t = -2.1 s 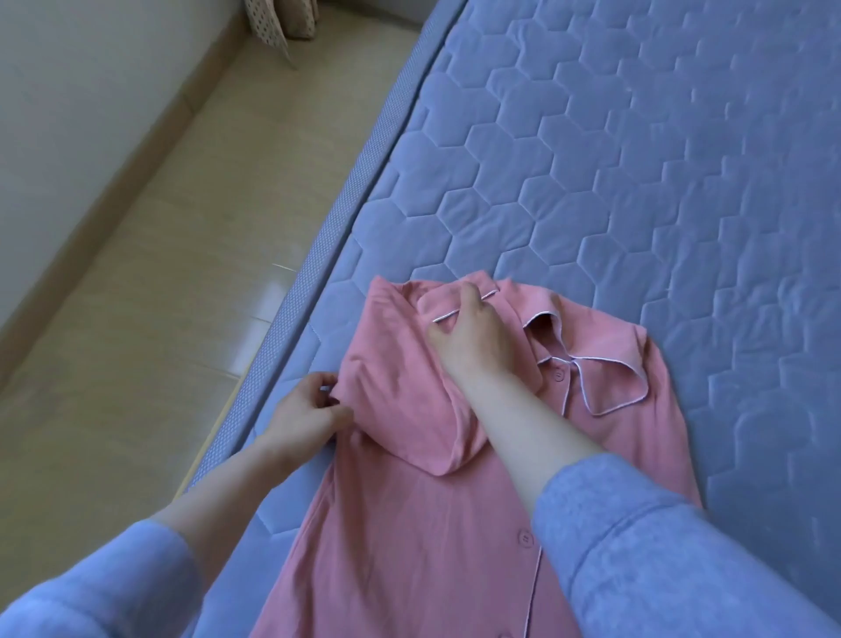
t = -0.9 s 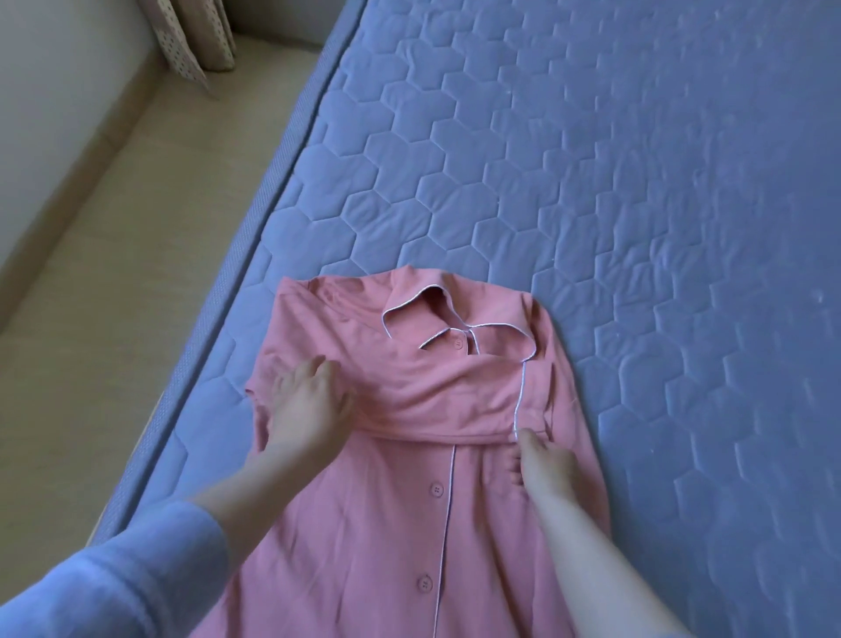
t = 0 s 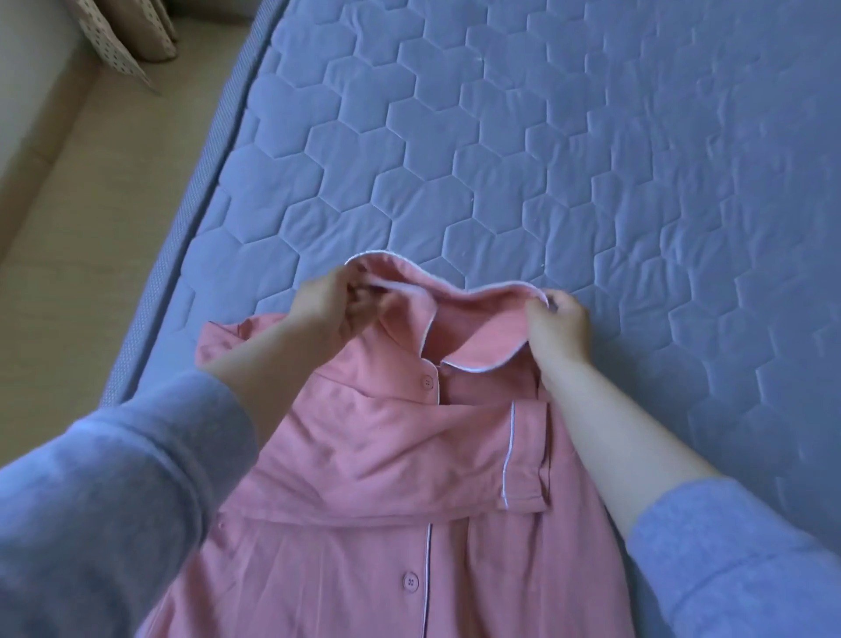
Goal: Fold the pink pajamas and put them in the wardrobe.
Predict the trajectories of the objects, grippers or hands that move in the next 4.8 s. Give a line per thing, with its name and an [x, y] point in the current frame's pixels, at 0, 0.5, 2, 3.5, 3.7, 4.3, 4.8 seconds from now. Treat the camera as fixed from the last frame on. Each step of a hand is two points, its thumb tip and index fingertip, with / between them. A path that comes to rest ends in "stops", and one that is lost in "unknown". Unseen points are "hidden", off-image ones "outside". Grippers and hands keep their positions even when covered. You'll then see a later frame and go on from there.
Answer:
pink pajama top: [401, 493] [414, 490] [374, 549] [550, 530] [558, 531] [642, 524] [743, 538]
left hand: [357, 275]/[369, 279] [383, 312]/[381, 300] [497, 594]/[510, 571] [626, 406]/[623, 389] [654, 420]/[636, 396] [714, 419]/[705, 419] [712, 415]/[697, 409]
right hand: [534, 303]/[525, 297] [518, 356]/[538, 326] [739, 566]/[729, 572] [748, 489]/[758, 488] [803, 500]/[818, 513] outside outside

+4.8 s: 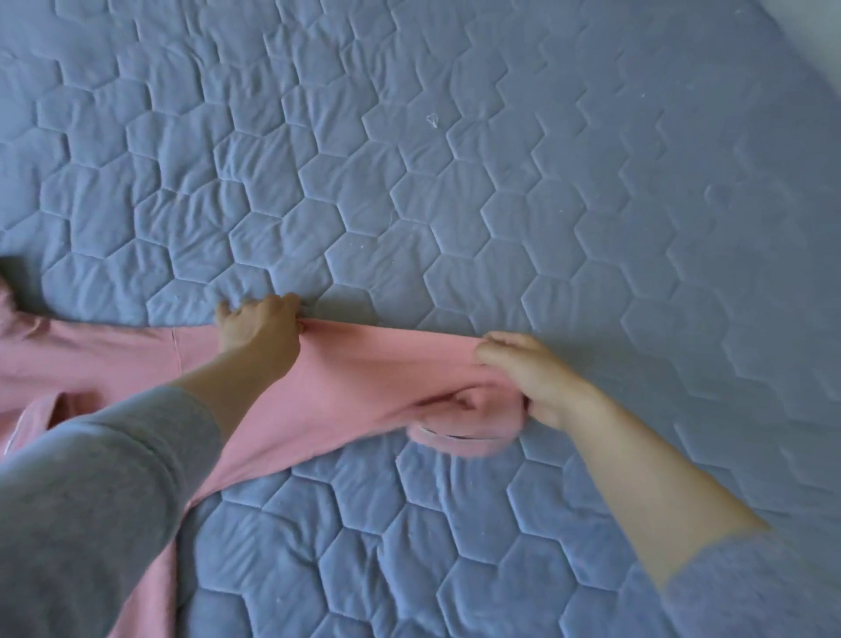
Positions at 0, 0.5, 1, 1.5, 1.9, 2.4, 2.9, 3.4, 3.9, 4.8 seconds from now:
pink pajama top: [269, 428] [380, 419] [418, 423] [443, 413] outside hidden outside outside outside outside
left hand: [289, 315]/[288, 314] [441, 340]/[437, 330] [473, 325]/[468, 313] [622, 292]/[579, 321] [388, 258]/[421, 233] unknown
right hand: [464, 359]/[471, 363] [557, 380]/[574, 383] [584, 399]/[602, 431] [602, 409]/[598, 410] [438, 423]/[434, 421] unknown

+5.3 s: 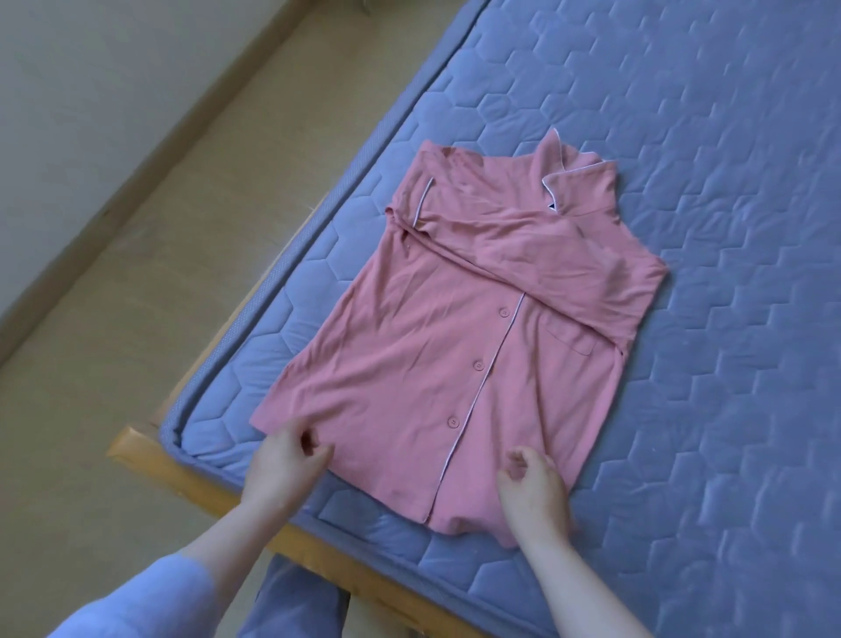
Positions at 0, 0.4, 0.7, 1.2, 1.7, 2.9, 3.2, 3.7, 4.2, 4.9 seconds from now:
pink pajama top: [480, 342] [477, 342] [477, 343] [471, 336] [476, 335] [457, 328] [473, 338] [473, 338] [473, 338] [486, 312]
left hand: [327, 443]/[309, 450] [439, 536]/[441, 499] [438, 531]/[450, 478] [449, 502]/[444, 495] [464, 495]/[446, 503] [471, 520]/[462, 508] [477, 436]/[474, 439] [474, 286]/[478, 286] [494, 215]/[496, 181] [479, 225]/[483, 181]
right hand: [504, 474]/[508, 452] [530, 540]/[541, 519] [567, 535]/[581, 531] [536, 605]/[540, 555] [598, 609]/[585, 619] [602, 599]/[585, 589] [599, 483]/[590, 488] [576, 353]/[567, 356] [600, 266]/[601, 256] [585, 267]/[608, 258]

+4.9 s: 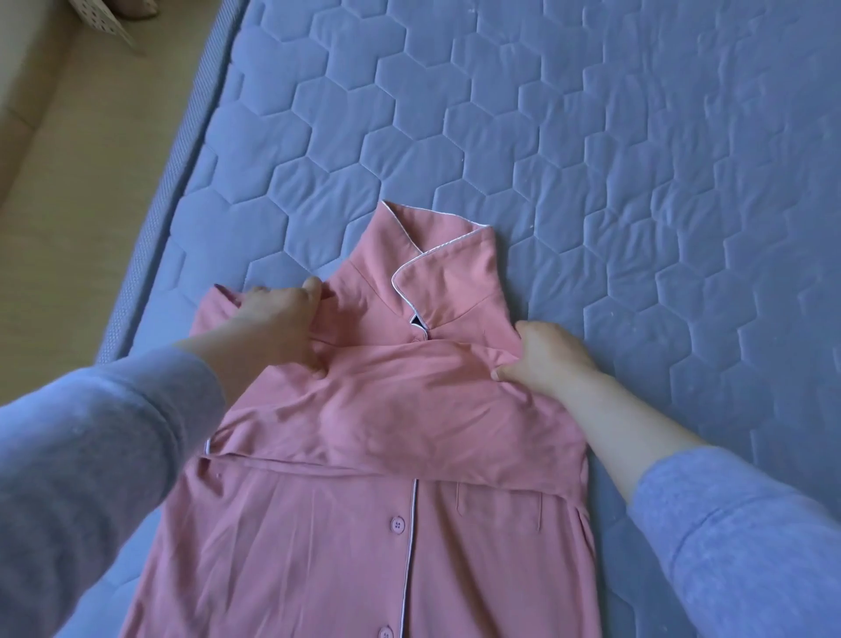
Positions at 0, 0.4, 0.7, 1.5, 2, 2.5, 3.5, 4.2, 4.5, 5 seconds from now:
pink pajama top: [388, 467] [382, 491] [362, 609] outside outside outside outside outside outside outside
left hand: [325, 374]/[313, 298] [303, 358]/[292, 347] [233, 488]/[218, 505] outside outside outside/[274, 619] [378, 528]/[379, 507] [599, 620]/[586, 616] outside [211, 628]/outside
right hand: [492, 371]/[518, 348] [521, 373]/[539, 361] [569, 516]/[581, 507] outside outside outside [574, 573]/[589, 543] outside outside outside

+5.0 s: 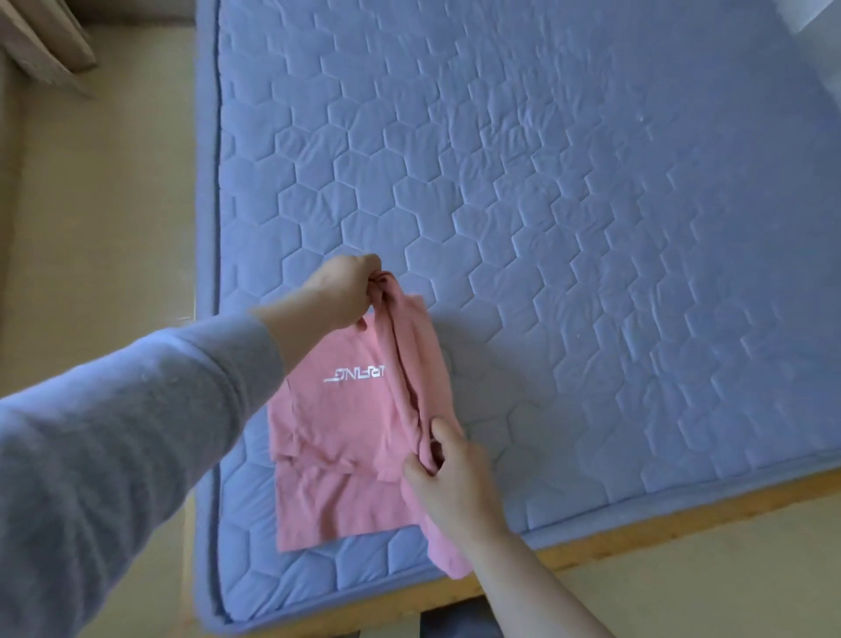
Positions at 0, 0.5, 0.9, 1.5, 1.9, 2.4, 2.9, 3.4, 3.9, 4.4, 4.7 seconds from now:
pink pajama top: [374, 414] [346, 421] [346, 419] [349, 423] [349, 423] [354, 407] [391, 470] [376, 415] [377, 423] [371, 418] [382, 398]
left hand: [352, 284]/[370, 292] [302, 310]/[296, 316] [288, 335]/[262, 319] [297, 464]/[274, 449] [296, 438]/[267, 421] [257, 401]/[238, 350] [307, 433]/[293, 419] [316, 406]/[287, 395] [320, 430]/[285, 417] [315, 356]/[309, 376] [326, 350]/[313, 360]
right hand: [412, 458]/[432, 457] [282, 453]/[300, 453] [282, 458]/[289, 456] [392, 449]/[427, 411] [389, 428]/[403, 422] [429, 346]/[437, 349] [440, 390]/[458, 407] [428, 383]/[435, 365] [425, 417]/[441, 416] [399, 408]/[416, 410] [429, 385]/[437, 385]

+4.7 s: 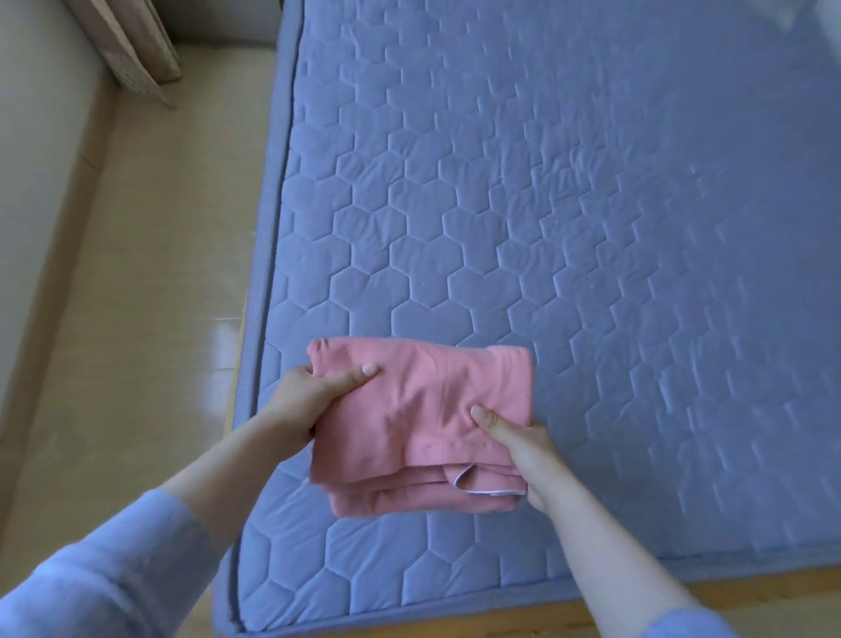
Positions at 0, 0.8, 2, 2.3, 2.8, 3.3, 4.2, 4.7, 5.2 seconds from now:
pink pajama top: [423, 424] hidden hidden hidden hidden hidden hidden hidden outside

